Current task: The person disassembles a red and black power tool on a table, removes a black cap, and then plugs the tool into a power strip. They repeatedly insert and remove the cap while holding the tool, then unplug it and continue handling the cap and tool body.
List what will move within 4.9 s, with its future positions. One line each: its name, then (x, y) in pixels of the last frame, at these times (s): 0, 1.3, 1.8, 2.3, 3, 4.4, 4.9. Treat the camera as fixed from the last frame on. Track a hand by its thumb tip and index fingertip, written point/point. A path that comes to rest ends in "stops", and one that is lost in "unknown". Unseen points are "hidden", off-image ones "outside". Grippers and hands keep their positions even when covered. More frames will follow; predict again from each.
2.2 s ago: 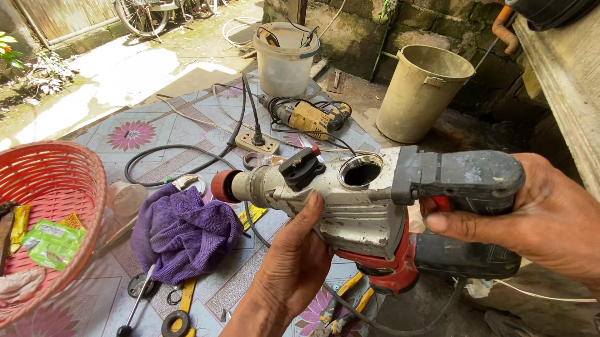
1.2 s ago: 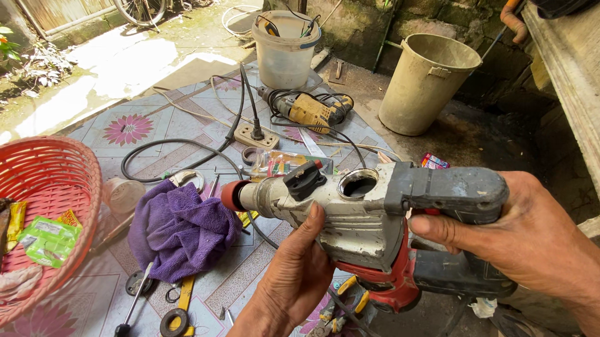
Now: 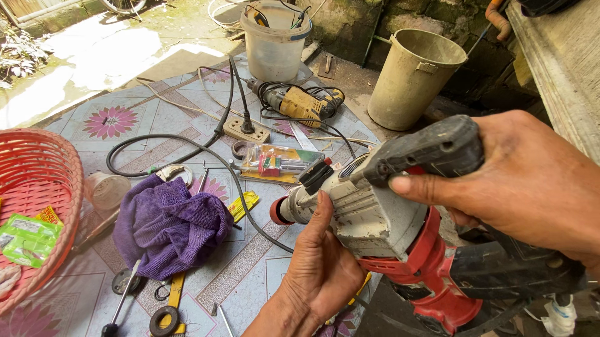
red, silver and black rotary hammer: (384, 215) (367, 191) (377, 193) (382, 198) (378, 200) (378, 204) (372, 209)
left hand: (321, 192)/(369, 187) (300, 180)/(357, 172) (309, 172)/(361, 164) (313, 174)/(356, 168) (339, 192)/(353, 191) (352, 200)/(349, 202) (350, 203)/(344, 201)
right hand: (405, 190)/(409, 175) (354, 159)/(372, 154) (400, 161)/(407, 140) (448, 218)/(451, 198) (435, 229)/(447, 215) (439, 230)/(441, 209) (427, 233)/(433, 218)

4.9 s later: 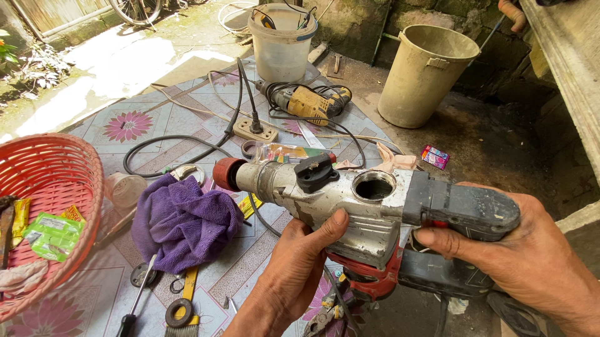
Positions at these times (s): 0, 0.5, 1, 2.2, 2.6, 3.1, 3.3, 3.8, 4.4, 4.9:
red, silver and black rotary hammer: (367, 217) (366, 218) (365, 219) (312, 188) (300, 193) (286, 190) (291, 199) stops
left hand: (340, 214)/(341, 209) (341, 215)/(338, 211) (341, 217)/(336, 214) (286, 178)/(289, 174) (273, 182)/(280, 176) (257, 181)/(266, 172) (263, 187)/(271, 175) (268, 186)/(276, 176) (245, 195)/(248, 189) (136, 100)/(159, 122)
right hand: (426, 240)/(433, 224) (423, 242)/(430, 226) (421, 245)/(426, 226) (356, 210)/(357, 192) (341, 216)/(341, 200) (322, 218)/(322, 197) (329, 231)/(329, 219) (332, 229)/(335, 220) (334, 227)/(342, 170) (338, 228)/(344, 180)

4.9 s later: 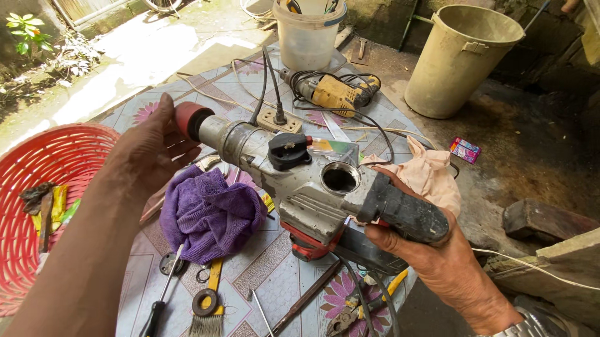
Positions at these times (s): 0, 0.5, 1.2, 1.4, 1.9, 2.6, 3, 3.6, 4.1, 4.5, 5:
red, silver and black rotary hammer: (323, 201) (321, 200) (323, 202) (323, 204) (326, 217) (326, 220) (327, 221) (335, 214) (333, 213) (328, 205) (331, 197)
black rubber seal ring: (205, 302) (205, 302) (208, 266) (208, 256) (289, 159) (365, 189) (360, 186) (369, 172) (352, 153) (310, 120) (228, 281)
left hand: (163, 97)/(185, 118) (165, 117)/(185, 135) (210, 298)/(200, 277) (215, 266)/(207, 251) (279, 179)/(280, 144) (361, 205)/(353, 175) (363, 203)/(350, 171) (365, 172)/(344, 147) (371, 145)/(343, 142) (283, 81)/(301, 108) (235, 258)/(227, 263)
right hand: (369, 234)/(374, 181) (367, 232)/(374, 179) (367, 236)/(373, 181) (365, 233)/(372, 176) (370, 238)/(371, 183) (380, 231)/(376, 181) (428, 232)/(432, 194) (486, 192)/(416, 245) (523, 144)/(432, 191) (407, 143)/(392, 190) (420, 139)/(398, 183)

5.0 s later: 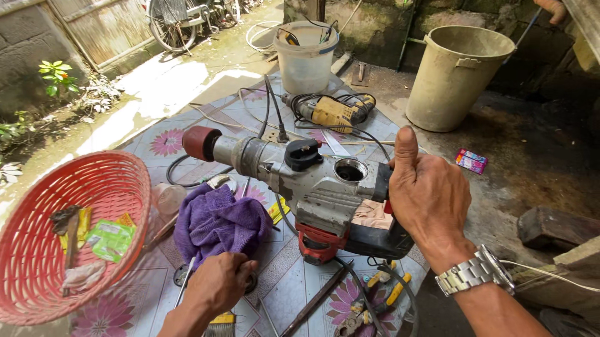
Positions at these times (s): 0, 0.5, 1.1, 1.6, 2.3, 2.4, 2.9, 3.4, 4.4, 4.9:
red, silver and black rotary hammer: (333, 197) (335, 199) (333, 200) (341, 212) (335, 210) stops
round black cap: (184, 275) (187, 278) (184, 194) (405, 168) (399, 165) (394, 166) (395, 166) (394, 160) (395, 162) (407, 164)
left hand: (254, 265)/(248, 271) (182, 281)/(181, 268) (172, 197)/(177, 186) (350, 182)/(356, 169) (352, 178)/(345, 161) (344, 186)/(337, 166) (348, 191)/(357, 162) (357, 192)/(346, 162) (349, 183)/(366, 165) (356, 193)/(357, 170)
right hand: (401, 135)/(394, 180) (399, 137)/(394, 178) (397, 140)/(394, 187) (395, 139)/(403, 193) stops

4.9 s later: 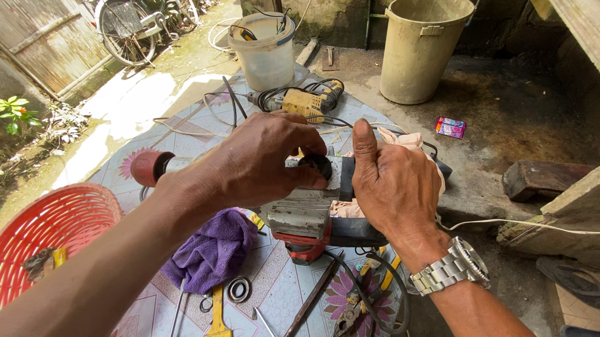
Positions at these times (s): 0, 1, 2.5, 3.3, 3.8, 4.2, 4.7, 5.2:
left hand: (322, 186)/(320, 162) (318, 181)/(318, 163) (323, 183)/(326, 159) (327, 188)/(308, 161) (325, 182)/(344, 144) (322, 185)/(331, 162) (324, 182)/(316, 164) (320, 176)/(306, 169)

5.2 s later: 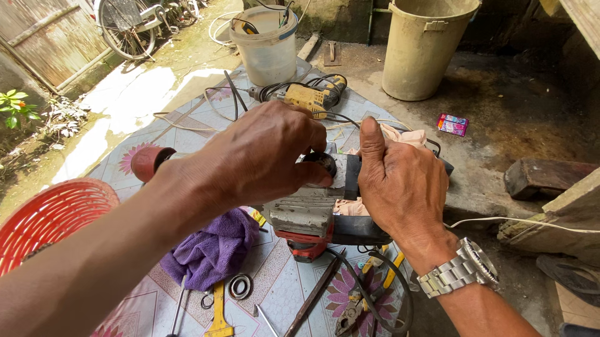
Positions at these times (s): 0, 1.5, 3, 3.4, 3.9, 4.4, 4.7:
left hand: (322, 177)/(308, 170) (320, 175)/(313, 168) (316, 165)/(334, 139) (322, 178)/(345, 132) (324, 180)/(338, 129) (334, 184)/(329, 131) (328, 182)/(332, 129)
right hand: (364, 127)/(373, 178) (367, 125)/(374, 173) (364, 126)/(376, 176) (366, 124)/(368, 162) stops

